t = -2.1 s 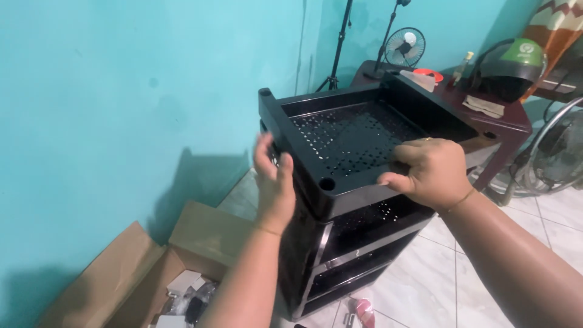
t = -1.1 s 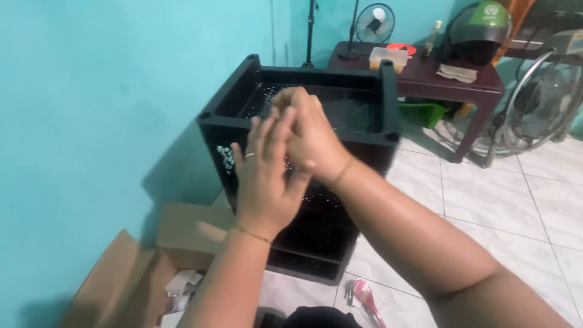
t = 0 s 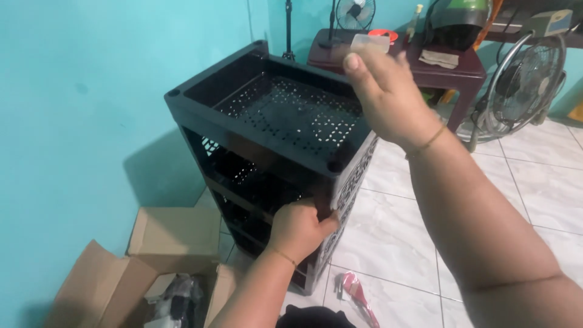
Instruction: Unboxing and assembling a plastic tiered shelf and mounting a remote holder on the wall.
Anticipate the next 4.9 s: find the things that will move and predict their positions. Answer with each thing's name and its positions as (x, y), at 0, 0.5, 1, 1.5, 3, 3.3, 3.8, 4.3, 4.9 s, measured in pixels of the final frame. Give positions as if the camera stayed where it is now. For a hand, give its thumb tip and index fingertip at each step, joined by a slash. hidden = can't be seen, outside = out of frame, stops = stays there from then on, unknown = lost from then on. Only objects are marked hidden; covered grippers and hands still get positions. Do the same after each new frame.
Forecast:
black plastic tiered shelf: (278, 169) (272, 169) (283, 183) (284, 199) (145, 284) stops
large bubble-wrapped package: (179, 302) (179, 302) (179, 302) (179, 302) (179, 302) outside outside outside outside
left hand: (339, 217)/(317, 223) (327, 227)/(311, 200) (304, 221)/(249, 182) (295, 218)/(254, 185) outside outside outside outside outside
right hand: (341, 69)/(336, 72) (330, 176)/(313, 142) (247, 76)/(255, 30) (191, 121)/(212, 89) outside outside (230, 295)/(228, 298) (207, 301)/(207, 307) outside/(194, 319)

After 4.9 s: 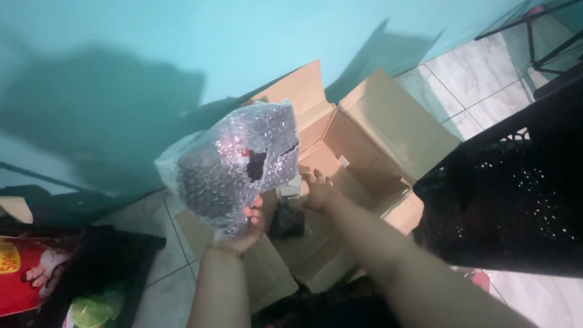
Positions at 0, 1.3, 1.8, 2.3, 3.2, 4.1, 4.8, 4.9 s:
large bubble-wrapped package: (232, 166) hidden (279, 150) (301, 133) (317, 150) hidden outside outside
white plastic remote holder: (290, 186) (290, 186) (318, 185) (344, 169) (350, 183) outside (454, 313) (464, 315)
white plastic remote holder: (312, 150) (312, 150) (312, 150) (366, 183) (349, 188) outside outside outside
right hand: (299, 208)/(306, 174) (307, 213)/(304, 201) (326, 210)/(327, 189) (337, 187)/(346, 179) (324, 193)/(325, 183) outside/(482, 316) (429, 321)/(460, 322) (417, 308)/(431, 297)

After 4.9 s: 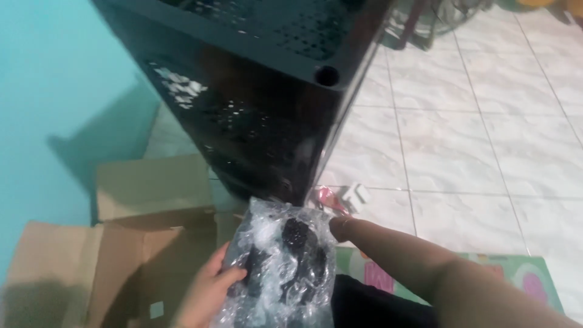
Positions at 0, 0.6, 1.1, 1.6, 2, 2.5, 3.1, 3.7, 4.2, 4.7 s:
large bubble-wrapped package: (281, 266) outside outside outside outside outside outside outside outside outside
left hand: (241, 272)/(237, 242) outside outside outside outside outside outside outside outside outside
right hand: (329, 233)/(327, 215) (103, 272)/(102, 257) outside outside (103, 304)/(102, 296) (89, 300)/(70, 285) (98, 320)/(69, 322) (102, 251)/(107, 224) (114, 236)/(119, 207) (114, 231)/(119, 205)

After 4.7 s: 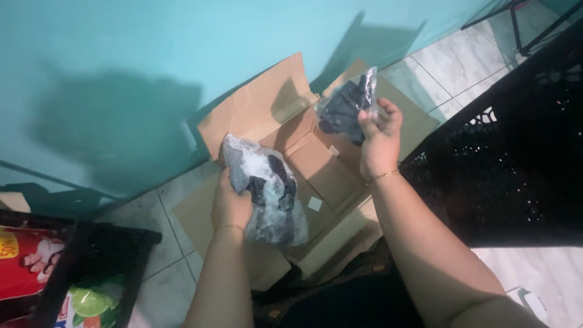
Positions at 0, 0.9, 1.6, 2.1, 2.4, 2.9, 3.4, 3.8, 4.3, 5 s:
large bubble-wrapped package: (266, 190) (196, 165) (198, 173) (195, 188) (194, 187) (193, 187) (254, 159) (281, 188) (266, 184) (266, 184)
small clear bag of black parts: (348, 107) (219, 160) (215, 168) (213, 179) (213, 178) (210, 176) (280, 176) hidden hidden hidden
white plastic remote holder: hidden hidden hidden hidden hidden hidden hidden (409, 273) (396, 269) (335, 156)
small white adhesive pad: (314, 204) (314, 204) hidden hidden hidden hidden (338, 197) (447, 309) hidden hidden
left hand: (246, 190)/(226, 167) (195, 169)/(185, 177) (188, 178)/(179, 180) (181, 194)/(171, 195) (185, 192)/(174, 193) (181, 189)/(170, 190) (264, 183)/(255, 185) (333, 235)/(331, 215) (383, 235)/(387, 232) (315, 165)/(305, 127)
right hand: (362, 115)/(380, 101) (287, 190)/(285, 183) (281, 169)/(278, 152) (291, 147)/(285, 132) (302, 149)/(294, 137) (307, 151)/(308, 145) (344, 194)/(346, 194) (464, 303)/(452, 297) (423, 274)/(430, 268) (324, 192)/(329, 173)

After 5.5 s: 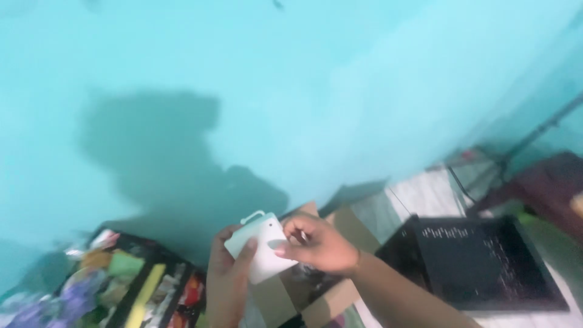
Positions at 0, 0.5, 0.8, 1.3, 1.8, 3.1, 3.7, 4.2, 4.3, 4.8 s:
white plastic remote holder: (261, 248) (204, 279) (175, 288) (78, 323) outside outside hidden hidden hidden hidden
left hand: (253, 242)/(244, 227) (179, 308)/(174, 279) (162, 316)/(167, 283) outside/(79, 274) outside outside unknown
right hand: (281, 254)/(282, 242) (238, 280)/(239, 281) (216, 308)/(219, 294) (176, 287)/(172, 266) outside outside unknown

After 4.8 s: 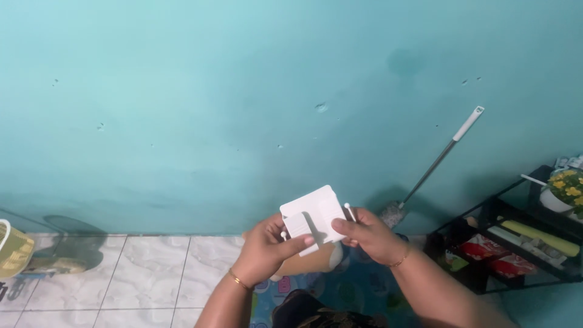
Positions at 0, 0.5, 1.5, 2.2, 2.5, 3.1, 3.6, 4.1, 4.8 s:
white plastic remote holder: (314, 219) (291, 198) (337, 272) (356, 269) (367, 270) (372, 277) (375, 277) (371, 279) (379, 273)
small white adhesive pad: (350, 219) (350, 212) (355, 211) (376, 205) (398, 203) (397, 207) (386, 220) (379, 217) (395, 207)
small white adhesive pad: hidden hidden (388, 204) (421, 222) (437, 230) (436, 241) (426, 243) (430, 240) (435, 237)
left hand: (307, 237)/(308, 221) (288, 209)/(270, 184) (342, 216)/(342, 219) (366, 212)/(363, 209) (373, 212)/(372, 201) (384, 220)/(390, 205) (388, 222)/(386, 208) (381, 216)/(385, 212) (395, 222)/(380, 205)
right hand: (335, 220)/(332, 228) (346, 186)/(331, 197) (371, 207)/(366, 198) (389, 215)/(382, 211) (405, 217)/(408, 212) (400, 234)/(412, 214) (394, 243)/(392, 227) (407, 227)/(396, 220) (408, 228)/(409, 220)

